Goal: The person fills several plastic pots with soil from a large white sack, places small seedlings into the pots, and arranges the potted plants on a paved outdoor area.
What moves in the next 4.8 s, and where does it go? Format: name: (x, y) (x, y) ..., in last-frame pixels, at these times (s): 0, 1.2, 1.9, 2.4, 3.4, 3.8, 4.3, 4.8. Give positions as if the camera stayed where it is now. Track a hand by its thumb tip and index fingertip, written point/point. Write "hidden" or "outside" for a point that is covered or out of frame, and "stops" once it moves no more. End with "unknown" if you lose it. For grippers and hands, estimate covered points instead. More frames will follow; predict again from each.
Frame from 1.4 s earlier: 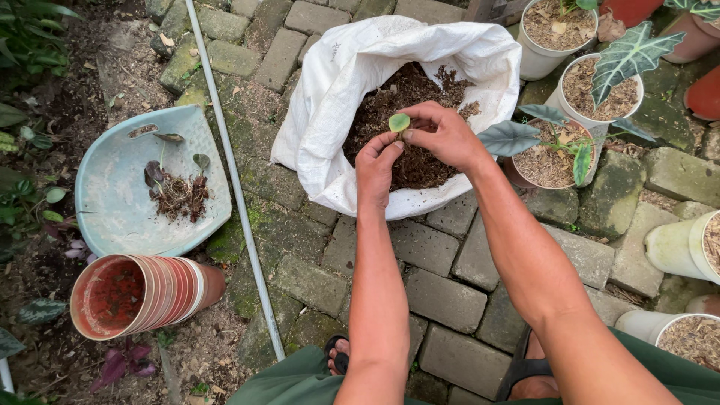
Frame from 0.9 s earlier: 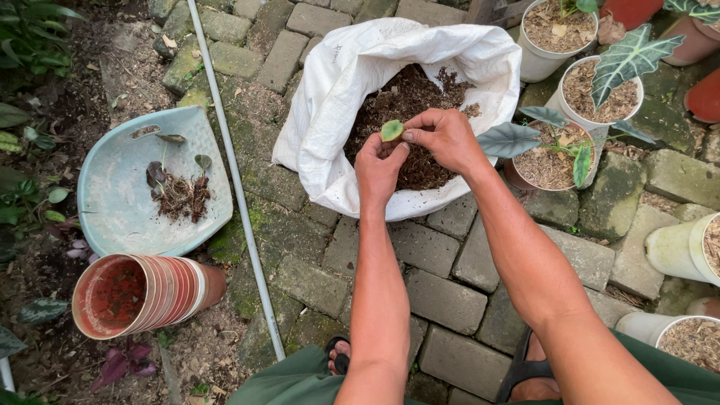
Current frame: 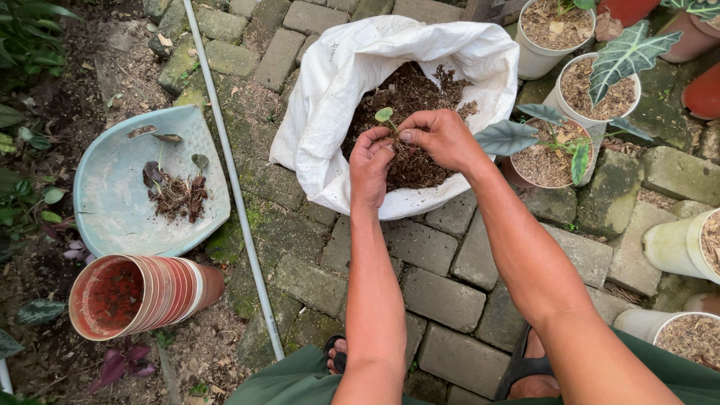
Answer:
small seedling with one round green leaf: (390, 126) (373, 127) (369, 134) (368, 135) (370, 130) (365, 129) (358, 138) (358, 136)
left hand: (392, 147)/(386, 128) (383, 136)/(382, 139) (384, 135)/(382, 136) (384, 133)/(384, 131) (382, 134)/(385, 133) (364, 130)/(369, 124) (352, 134)/(358, 128) (347, 132)/(351, 127)
right hand: (403, 135)/(400, 130) (407, 136)/(401, 127) (407, 155)/(407, 140) (401, 139)/(407, 146) (422, 127)/(425, 103) (412, 123)/(395, 122) (396, 155)/(383, 145) (396, 149)/(389, 139)

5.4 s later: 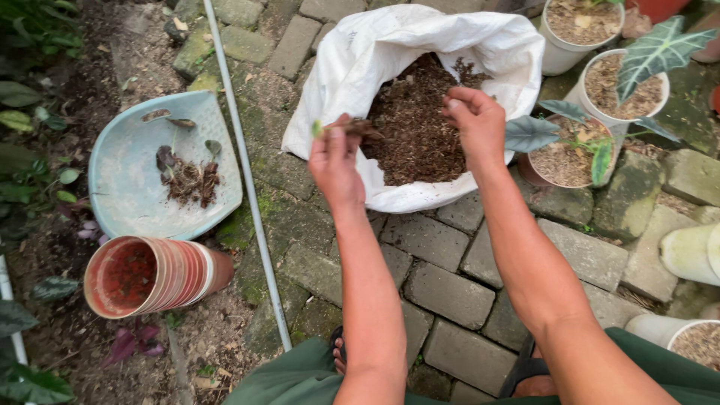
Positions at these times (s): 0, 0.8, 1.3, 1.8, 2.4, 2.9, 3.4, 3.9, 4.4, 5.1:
small seedling with one round green leaf: (343, 128) (194, 176) stops
white plastic pot with green stains: (694, 254) (694, 254) (694, 254) (694, 254) (700, 249) (426, 120) (443, 121) (456, 99) (346, 126) (355, 138)
left hand: (336, 127)/(341, 121) (248, 149)/(223, 147) (483, 149)/(480, 134) (549, 207)/(544, 197) (554, 223)/(552, 213) (392, 150)/(352, 120) (449, 140)/(400, 73) (470, 125)/(415, 50) (336, 145)/(268, 127) (356, 147)/(287, 138)
right hand: (451, 102)/(451, 92) (424, 127)/(424, 116) (490, 196)/(489, 186) outside (692, 222)/(679, 214) (484, 46)/(451, 54) (463, 98)/(420, 89) (483, 100)/(447, 83) (428, 124)/(457, 60) (402, 142)/(417, 83)

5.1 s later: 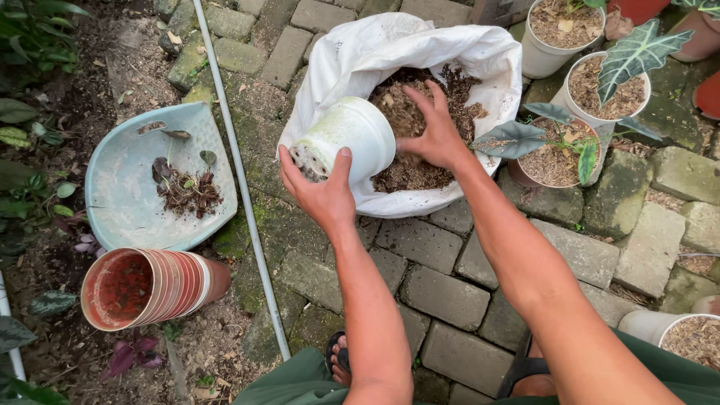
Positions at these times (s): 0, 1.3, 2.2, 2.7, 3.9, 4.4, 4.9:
white plastic pot with green stains: (343, 144) (338, 146) (343, 147) (338, 145) (383, 123) (427, 151) (416, 156)
left hand: (346, 153)/(278, 146) (337, 157)/(273, 153) (342, 159)/(279, 153) (332, 160)/(274, 156) (330, 159)/(307, 137) (320, 167)/(353, 136) (307, 171)/(336, 137)
right hand: (393, 146)/(405, 88) (401, 157)/(418, 110) (423, 130)/(425, 102) (413, 133)/(414, 96) (426, 103)/(429, 88) (448, 108)/(434, 109) (432, 108)/(422, 120)

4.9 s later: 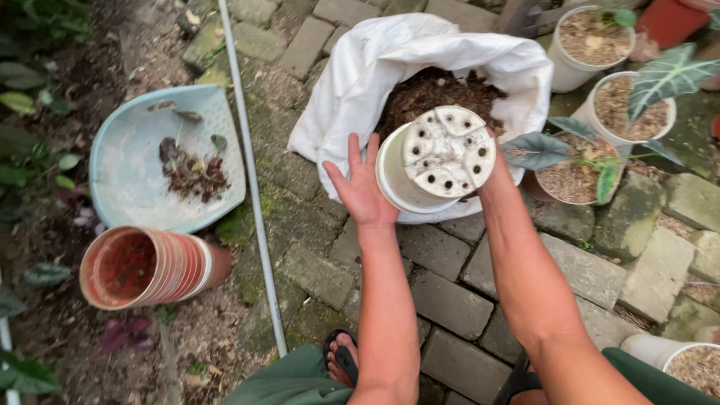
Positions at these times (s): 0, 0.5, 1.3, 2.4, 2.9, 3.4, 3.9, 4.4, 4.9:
white plastic pot with green stains: (435, 160) (185, 193) (266, 166) (114, 266) stops
small brown corm with roots: hidden hidden hidden (430, 133) (424, 130) (430, 139) (430, 145) (436, 147) (430, 152)
left hand: (324, 165)/(354, 134) (305, 192)/(305, 187) (260, 225)/(269, 179) (404, 155)/(404, 148) (427, 138)/(414, 129) (433, 149)/(422, 135) (438, 157)/(417, 136) (435, 166)/(421, 136) (431, 168)/(417, 138)
right hand: (455, 113)/(443, 124) (203, 260)/(194, 250) (301, 202)/(299, 189) (431, 140)/(439, 122) (432, 148)/(436, 121) (436, 142)/(437, 130) (437, 153)/(433, 138) (442, 147)/(439, 151) (437, 154)/(434, 155)

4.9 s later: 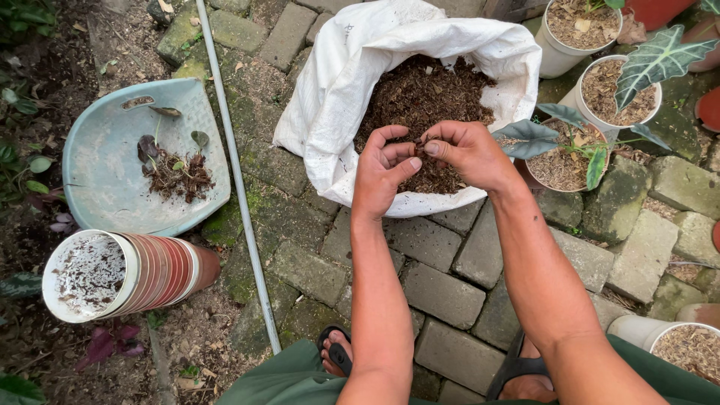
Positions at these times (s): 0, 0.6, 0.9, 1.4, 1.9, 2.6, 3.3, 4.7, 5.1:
left hand: (420, 161)/(405, 130) (411, 159)/(398, 128) (411, 161)/(397, 130) (404, 157)/(392, 132) (418, 151)/(410, 136) (417, 158)/(414, 143) (410, 156)/(400, 140) (417, 150)/(407, 131) (414, 151)/(408, 138)
right hand: (426, 146)/(423, 147) (423, 142)/(419, 145) (420, 139)/(417, 145) (417, 147)/(409, 129) (420, 143)/(418, 138) (423, 150)/(419, 150) (415, 151)/(410, 142) (419, 143)/(421, 134) (423, 140)/(427, 139)

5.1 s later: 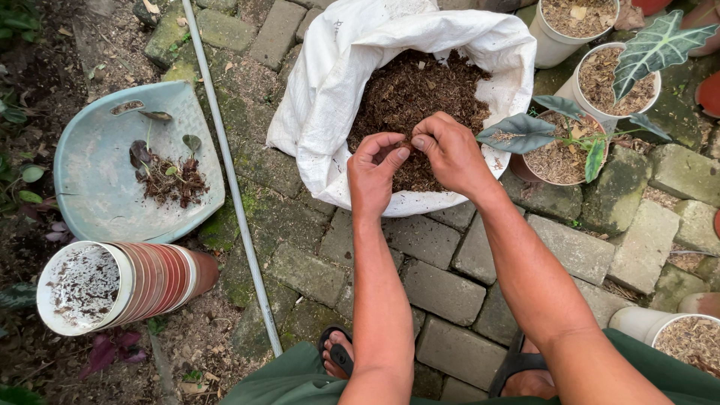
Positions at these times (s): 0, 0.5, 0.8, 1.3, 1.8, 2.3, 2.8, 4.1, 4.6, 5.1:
small brown corm with roots: (406, 141) (397, 147) (404, 148) (401, 144) (382, 139) (380, 138) (220, 168) (189, 168) stops
left hand: (408, 150)/(401, 137) (396, 148)/(391, 135) (407, 153)/(406, 138) (403, 150)/(404, 136) (371, 138)/(369, 129) (373, 138)/(369, 131) (205, 174)/(200, 173) (282, 176)/(261, 161) (337, 147)/(327, 135) (350, 149)/(288, 148)
right hand: (416, 139)/(421, 137) (427, 127)/(421, 123) (412, 156)/(413, 146) (423, 135)/(427, 136) (414, 152)/(429, 154) (414, 153)/(420, 151) (409, 130)/(404, 132) (314, 216)/(307, 190) (401, 166)/(401, 106) (409, 147)/(397, 137)

